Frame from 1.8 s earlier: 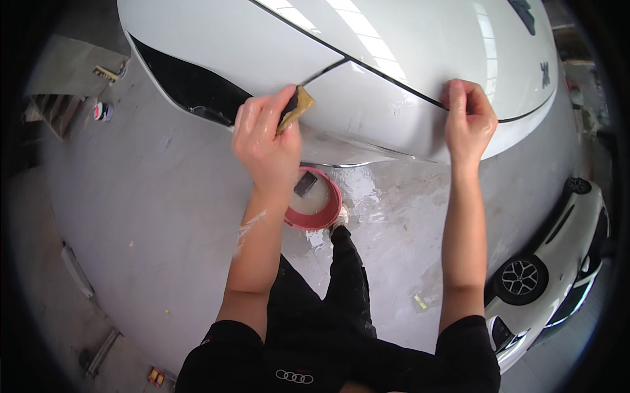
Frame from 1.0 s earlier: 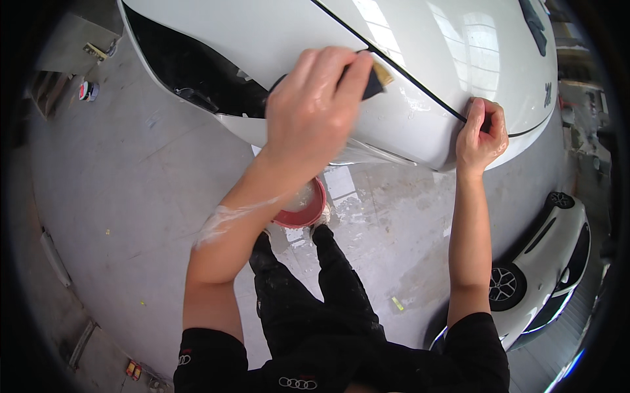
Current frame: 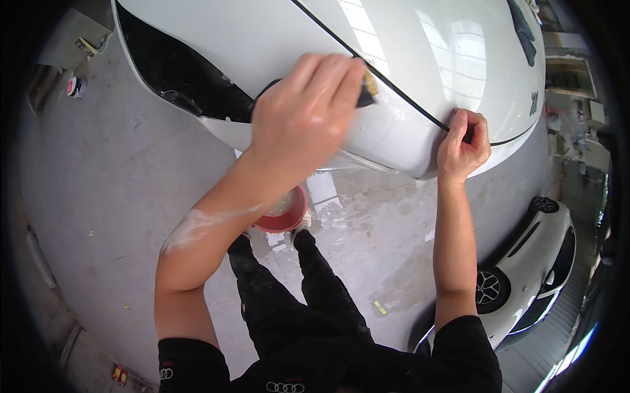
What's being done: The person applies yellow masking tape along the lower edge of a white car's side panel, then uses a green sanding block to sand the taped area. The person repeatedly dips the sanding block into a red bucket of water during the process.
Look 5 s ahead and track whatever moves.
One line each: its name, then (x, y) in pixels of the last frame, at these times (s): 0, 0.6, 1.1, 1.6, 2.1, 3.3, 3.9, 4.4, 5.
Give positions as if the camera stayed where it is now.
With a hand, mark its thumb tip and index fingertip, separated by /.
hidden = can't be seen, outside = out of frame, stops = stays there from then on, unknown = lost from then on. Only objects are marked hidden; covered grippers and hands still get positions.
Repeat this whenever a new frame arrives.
black and tan sandpaper: (365, 88) (347, 101) (315, 112) (289, 140) (262, 173) outside stops
left hand: (324, 96)/(345, 68) (299, 110)/(309, 86) (279, 119)/(280, 97) (369, 92)/(373, 69) (276, 174)/(267, 164) (202, 273)/(198, 269) (230, 291)/(220, 288) (330, 312)/(315, 309) (479, 246)/(470, 244)
right hand: (463, 109)/(458, 117) (472, 112)/(466, 116) (479, 110)/(473, 113) (474, 115)/(470, 116) (491, 107)/(488, 111) (376, 189)/(368, 191) (311, 324)/(320, 323) (373, 336)/(371, 339) (472, 288)/(468, 295)

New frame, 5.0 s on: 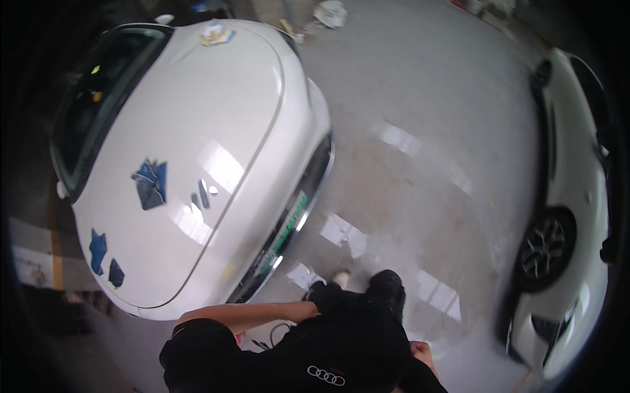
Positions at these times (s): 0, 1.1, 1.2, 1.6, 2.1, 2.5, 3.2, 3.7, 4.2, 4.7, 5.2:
roll of yellow-green masking tape: hidden hidden hidden hidden outside outside outside (349, 24) (389, 89) (358, 198) (267, 321)
left hand: (321, 320)/(315, 321) (355, 73)/(352, 78) (350, 63)/(348, 68) (333, 27)/(332, 31) (321, 11)/(320, 15) (344, 6)/(347, 9) (367, 10)/(369, 11) (383, 30)/(385, 33) (411, 93)/(417, 105) (422, 198)/(422, 202) (357, 354)/(356, 351)
right hand: (406, 343)/(404, 352) (401, 72)/(407, 75) (391, 67)/(400, 77) (366, 33)/(368, 35) outside outside (340, 13)/(342, 19) (344, 39)/(342, 42) (380, 107)/(375, 115) (361, 195)/(351, 195) (314, 301)/(312, 298)

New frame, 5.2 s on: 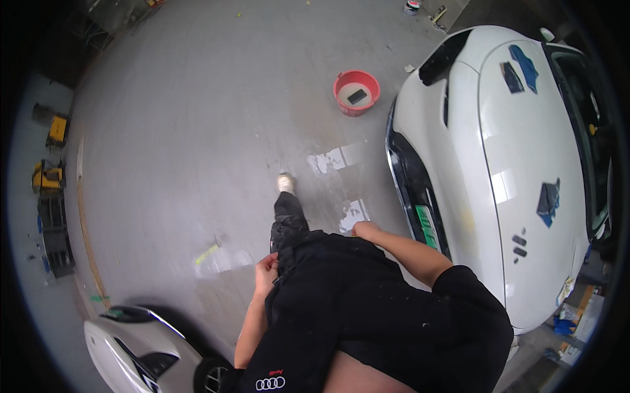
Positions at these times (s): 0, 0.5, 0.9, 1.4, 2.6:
roll of yellow-green masking tape: (392, 221) (330, 52) outside outside (461, 8)
left hand: (278, 257)/(281, 256) (249, 111)/(250, 112) outside outside (459, 14)/(460, 14)
right hand: (352, 239)/(354, 236) (325, 90)/(329, 96) outside outside (442, 12)/(444, 17)

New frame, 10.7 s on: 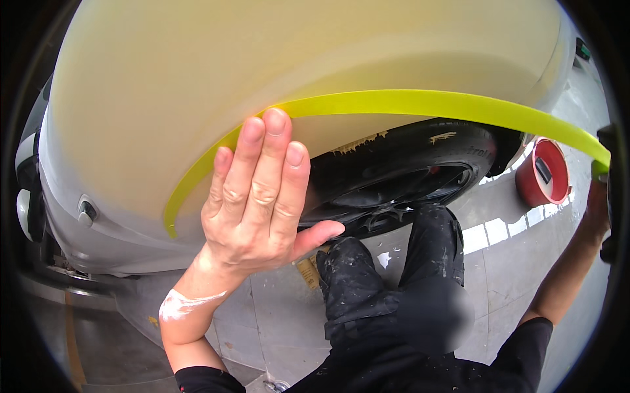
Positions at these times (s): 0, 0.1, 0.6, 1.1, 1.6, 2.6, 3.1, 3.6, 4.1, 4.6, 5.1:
roll of yellow-green masking tape: (600, 169) (596, 149) (572, 115) (604, 191) (595, 154) (582, 137) (605, 178) hidden (587, 117) (566, 125) (591, 163)
left hand: (338, 222)/(294, 136) (339, 222)/(296, 134) (397, 208)/(371, 97) (337, 211)/(302, 126) (349, 207)/(316, 126) (348, 199)/(317, 113) (325, 202)/(296, 124) (324, 210)/(288, 131) (382, 203)/(363, 101) (429, 190)/(431, 90) (363, 203)/(333, 113)

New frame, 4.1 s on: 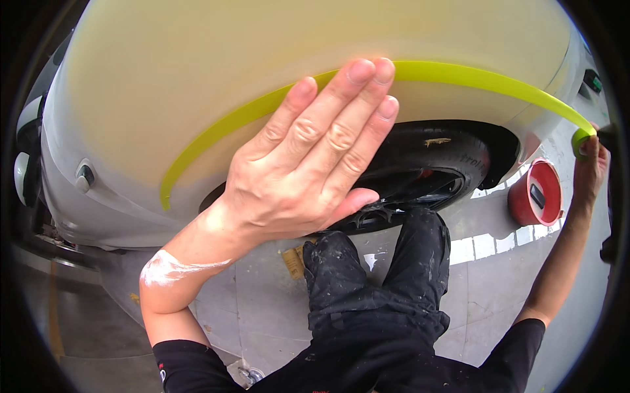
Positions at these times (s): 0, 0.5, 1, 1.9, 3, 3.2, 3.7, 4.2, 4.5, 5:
roll of yellow-green masking tape: (584, 141) (562, 147) (583, 186) (548, 150) (586, 187) (583, 184) (565, 162) (556, 166) (574, 192) (573, 168)
left hand: (377, 193)/(371, 96) (423, 188)/(435, 95) (359, 192)/(342, 104) (463, 173)/(503, 109) (392, 191)/(397, 97) (399, 192)/(404, 96) (448, 186)/(480, 95) (442, 193)/(464, 103) (381, 190)/(394, 91) (438, 187)/(454, 95)
right hand: (593, 140)/(586, 126) (567, 144)/(561, 129) (588, 201)/(584, 179) (548, 148)/(540, 135) unknown

